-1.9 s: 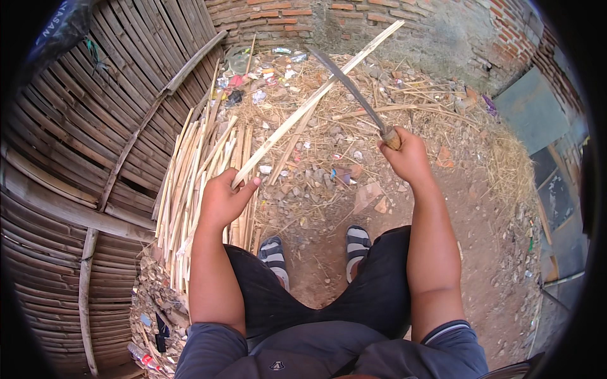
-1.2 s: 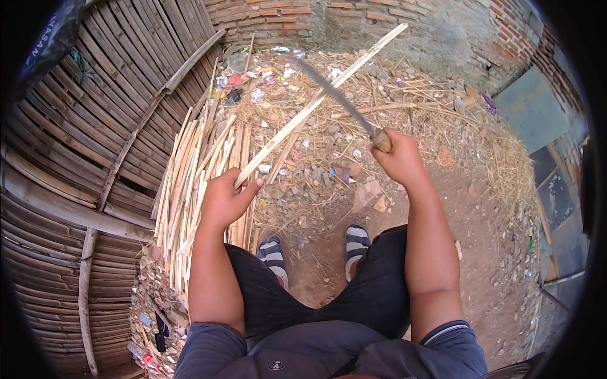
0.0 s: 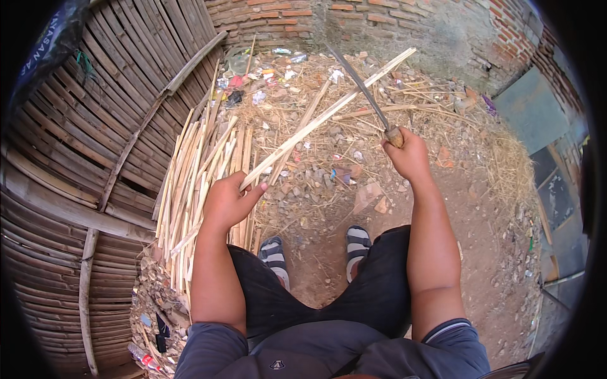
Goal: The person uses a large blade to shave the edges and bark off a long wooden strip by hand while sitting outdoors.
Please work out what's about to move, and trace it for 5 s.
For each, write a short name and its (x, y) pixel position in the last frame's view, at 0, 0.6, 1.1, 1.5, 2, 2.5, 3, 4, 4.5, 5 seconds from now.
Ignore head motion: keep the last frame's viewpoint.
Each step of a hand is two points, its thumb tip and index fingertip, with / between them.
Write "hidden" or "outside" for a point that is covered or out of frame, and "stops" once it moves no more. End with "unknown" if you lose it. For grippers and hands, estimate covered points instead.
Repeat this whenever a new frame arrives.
machete with wooden handle: (366, 94) (367, 92) (313, 133) (304, 138) (408, 84) (396, 89) (377, 80) (371, 80) (373, 81) (360, 88)
narrow pale wooden strip: (315, 124) (315, 119) (309, 106) (306, 111) (218, 109) (188, 163) hidden hidden hidden hidden
left hand: (264, 187)/(244, 193) (261, 185)/(242, 193) (258, 184)/(241, 191) (257, 184)/(239, 191) (196, 184)/(186, 192) (182, 238)/(173, 241) (219, 244)/(206, 236) (223, 264)/(216, 254) (214, 260)/(202, 252) (216, 262)/(208, 259)
right hand: (384, 142)/(389, 138) (383, 144)/(389, 138) (359, 162)/(363, 156) (355, 167)/(360, 158) (400, 140)/(406, 143) (393, 147)/(399, 148) (377, 142)/(383, 142) (367, 143)/(374, 143) (369, 143)/(375, 144) (360, 147)/(368, 146)

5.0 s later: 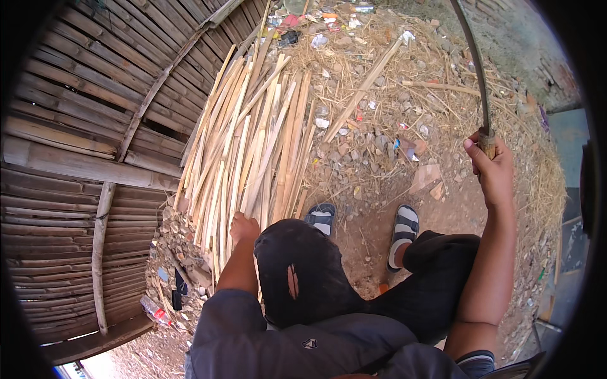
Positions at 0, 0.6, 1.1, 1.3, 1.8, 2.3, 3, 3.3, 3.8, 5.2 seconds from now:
machete with wooden handle: (480, 76) (393, 74) (383, 129) (388, 125) (398, 103) (382, 129) (432, 83) (422, 87) (400, 107) (384, 126)
wide pale wooden strip: (268, 149) (300, 48) (463, 79) (457, 74) (458, 79) (457, 90) (441, 77) (443, 83) (448, 85) (445, 77)
left hand: (251, 219)/(241, 215) (226, 168)/(208, 175) (353, 162)/(326, 162) (359, 163)/(338, 162) (367, 164)/(347, 163) (384, 173)/(366, 172) (369, 175)/(356, 173) (374, 181)/(356, 179) (381, 184)/(362, 176) (374, 178)/(357, 176)
right hand: (465, 142)/(470, 142) (426, 151)/(434, 142) (447, 171)/(452, 158) (449, 170)/(453, 157) (447, 162)/(452, 153) (444, 174)/(450, 161) (447, 161)/(452, 146) (446, 165)/(449, 151) (433, 183)/(438, 168) (435, 183)/(440, 165)

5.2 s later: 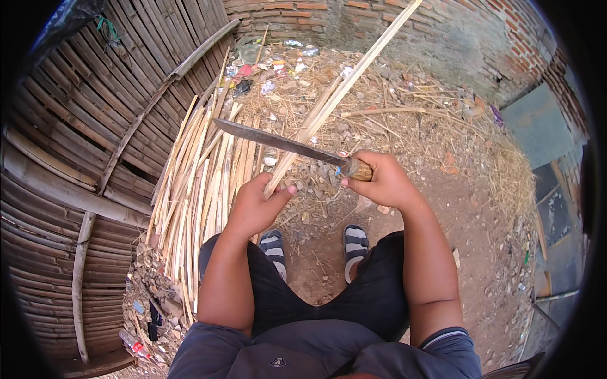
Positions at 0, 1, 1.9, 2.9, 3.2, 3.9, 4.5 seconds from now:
machete with wooden handle: (294, 147) (294, 143) (282, 170) (285, 167) (317, 122) (306, 141) (340, 109)
wide pale wooden strip: (337, 97) (345, 93) (355, 106) stops
left hand: (292, 189)/(281, 190) (290, 187)/(275, 184) (290, 180)/(275, 174) (289, 181)/(275, 175) (286, 180)/(271, 178) stops
right hand: (345, 184)/(350, 169) (356, 169)/(359, 157) (345, 182)/(346, 173) (350, 182)/(349, 170) (365, 168)/(365, 156) (358, 171)/(360, 161) (380, 154)/(382, 147)

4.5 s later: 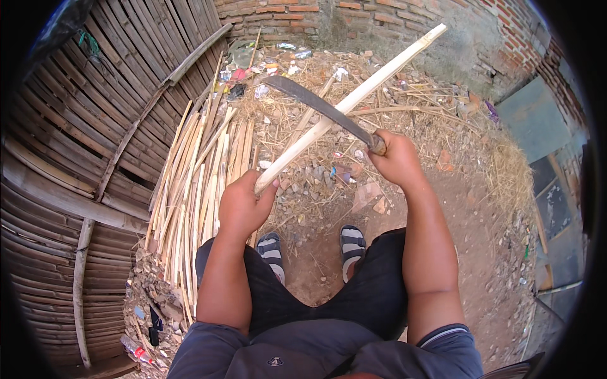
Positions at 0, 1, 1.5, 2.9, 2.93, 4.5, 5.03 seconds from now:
machete with wooden handle: (328, 110) (318, 110) (258, 188) (261, 210) (265, 200) (305, 141) (292, 166)
wide pale wooden strip: (345, 105) (312, 129) (266, 153) (283, 148) (284, 148) (295, 159) (305, 158)
left hand: (274, 185)/(263, 185) (229, 249)/(214, 253) (227, 276)/(216, 280) (225, 277)/(214, 279) (226, 276)/(215, 279) (234, 285)/(224, 288) (237, 283)/(228, 286)
right hand: (369, 153)/(372, 146) (364, 158)/(366, 148) (324, 199)/(323, 190) (329, 201)/(330, 192) (335, 192)/(338, 184) (356, 173)/(366, 164) (354, 185)/(360, 172)

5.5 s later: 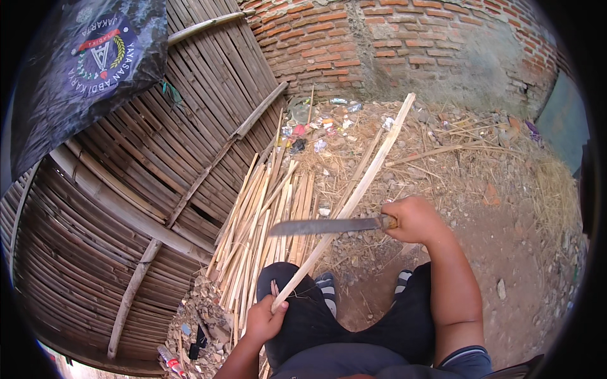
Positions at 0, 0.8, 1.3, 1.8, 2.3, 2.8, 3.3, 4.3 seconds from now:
machete with wooden handle: (332, 226) (358, 188) (352, 194) (344, 204) (344, 214) (345, 202) (343, 205) (380, 159)
right hand: (389, 225)/(394, 215) (394, 215)/(401, 207) (399, 215)/(403, 207) (396, 220)/(398, 210) (397, 223)/(399, 214) (392, 221)/(399, 212) (389, 224)/(395, 215) (408, 200)/(414, 194)

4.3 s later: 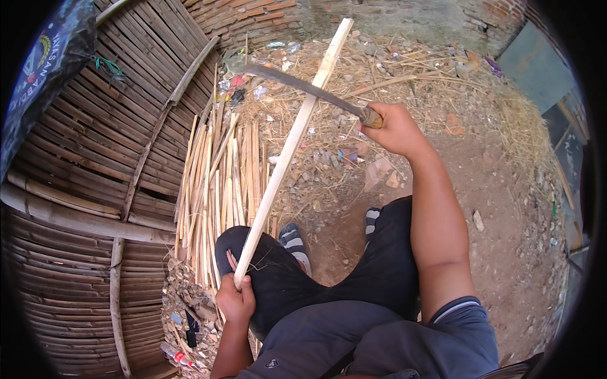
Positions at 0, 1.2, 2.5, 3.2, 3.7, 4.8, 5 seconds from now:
machete with wooden handle: (317, 92) (297, 125) (282, 157) (305, 114) (295, 144) (277, 180) (320, 93)
wide pale wooden strip: (289, 149) (296, 158) (292, 158) (292, 162) (292, 164) (285, 159) (285, 156)
right hand: (357, 134)/(364, 126) (353, 146)/(357, 136) (347, 150)/(346, 142) (355, 140)/(360, 131) (353, 152)/(356, 141) (341, 167)/(339, 156) (362, 134)/(362, 124)

